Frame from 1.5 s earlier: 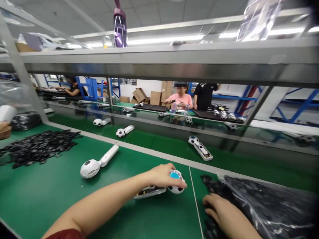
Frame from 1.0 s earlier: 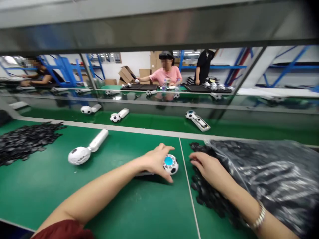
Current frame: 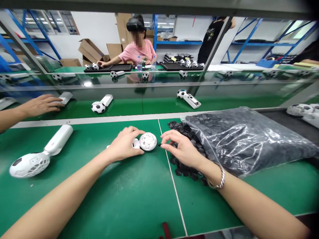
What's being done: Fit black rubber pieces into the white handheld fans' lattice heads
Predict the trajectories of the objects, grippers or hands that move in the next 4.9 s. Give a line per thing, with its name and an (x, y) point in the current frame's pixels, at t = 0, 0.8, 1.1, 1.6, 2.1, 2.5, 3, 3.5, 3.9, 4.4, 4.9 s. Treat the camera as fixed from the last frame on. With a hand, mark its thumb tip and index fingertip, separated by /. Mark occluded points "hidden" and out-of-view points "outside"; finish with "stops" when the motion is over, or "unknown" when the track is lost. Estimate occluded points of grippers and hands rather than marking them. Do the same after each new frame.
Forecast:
white soccer-ball handheld fan: (144, 143) (150, 146) (150, 147) (147, 149) (148, 148) (147, 148) (145, 145) (145, 146) (146, 146) (148, 147) (149, 147)
black rubber pentagon piece: (160, 145) (155, 153) (155, 153) (149, 155) (148, 154) (146, 153) (144, 150) hidden hidden hidden hidden
left hand: (143, 151)/(146, 135) (155, 154)/(156, 138) (155, 154)/(156, 138) (141, 153)/(157, 139) (140, 150)/(157, 139) (139, 148)/(157, 139) (138, 146)/(156, 137) (157, 160)/(157, 140) (156, 157)/(155, 141) (153, 163)/(158, 143) (149, 161)/(161, 145)
right hand: (163, 145)/(162, 145) (156, 153)/(157, 142) (160, 144)/(160, 139) (175, 135)/(176, 134) (169, 134)/(168, 134) (169, 136)/(170, 135) (164, 148)/(161, 148) (156, 155)/(153, 153) (154, 154)/(153, 141) (173, 147)/(172, 146) (174, 148)/(172, 146)

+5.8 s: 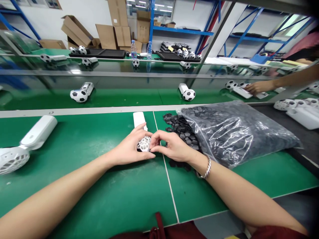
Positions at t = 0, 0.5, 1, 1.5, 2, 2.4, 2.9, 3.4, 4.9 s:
white soccer-ball handheld fan: (143, 137) (143, 137) (142, 137) (144, 138) (141, 134) (145, 137) (145, 138) (146, 139) (155, 78)
left hand: (153, 156)/(155, 140) (148, 152)/(153, 139) (146, 151)/(152, 140) (150, 157)/(154, 140) (146, 153)/(144, 133) (137, 152)/(149, 136) (141, 152)/(150, 137) (142, 154)/(151, 139) unknown
right hand: (152, 150)/(153, 147) (148, 149)/(156, 146) (148, 150)/(154, 150) (165, 127)/(167, 124) (168, 132)/(168, 134) (167, 132)/(160, 133) (159, 137)/(154, 137) (153, 146)/(146, 150) (166, 132)/(166, 129)

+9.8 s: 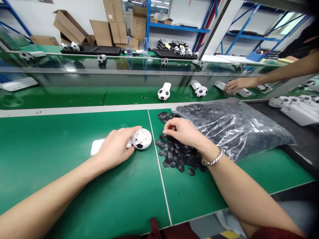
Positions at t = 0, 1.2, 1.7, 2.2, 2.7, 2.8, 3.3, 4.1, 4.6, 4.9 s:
black rubber pentagon piece: (140, 145) (133, 147) (134, 148) hidden hidden hidden hidden hidden hidden hidden
black rubber pentagon piece: hidden hidden hidden hidden (155, 144) (155, 144) (155, 140) (150, 143) (146, 145) (147, 140)
left hand: (133, 144)/(141, 128) (148, 156)/(144, 131) (149, 151)/(144, 133) (144, 155)/(144, 133) (143, 158)/(147, 136) (144, 159)/(146, 137) (141, 161)/(149, 140) (141, 162)/(150, 143) (145, 148)/(147, 148) (144, 149)/(149, 142)
right hand: (164, 130)/(165, 131) (145, 150)/(148, 148) (146, 148)/(145, 135) (155, 146)/(156, 140) (163, 147)/(160, 146) (163, 146)/(160, 147) (161, 136)/(153, 139) (155, 145)/(154, 146) (147, 148)/(149, 148) (150, 141)/(150, 143)

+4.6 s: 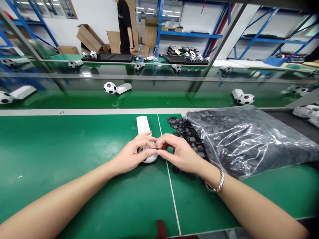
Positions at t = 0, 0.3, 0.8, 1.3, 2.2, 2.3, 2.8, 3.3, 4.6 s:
white soccer-ball handheld fan: (147, 145) (147, 144) (147, 143) (148, 143) (147, 142) (148, 143) (147, 140) (149, 145) (161, 125)
black rubber pentagon piece: (157, 149) (158, 144) hidden hidden (151, 156) (151, 156) (146, 153) hidden hidden
left hand: (156, 152)/(157, 152) (155, 152)/(159, 146) (153, 157)/(160, 144) (153, 160)/(160, 143) (150, 159)/(156, 136) (149, 159)/(156, 137) (151, 158)/(153, 138) (139, 158)/(152, 141) (129, 147)/(151, 116)
right hand: (158, 152)/(159, 152) (161, 145)/(161, 147) (161, 147)/(155, 149) (154, 154)/(154, 153) (153, 155)/(153, 145) (157, 149)/(158, 143) (168, 151)/(166, 154) (157, 148)/(155, 148) (161, 143)/(159, 130)

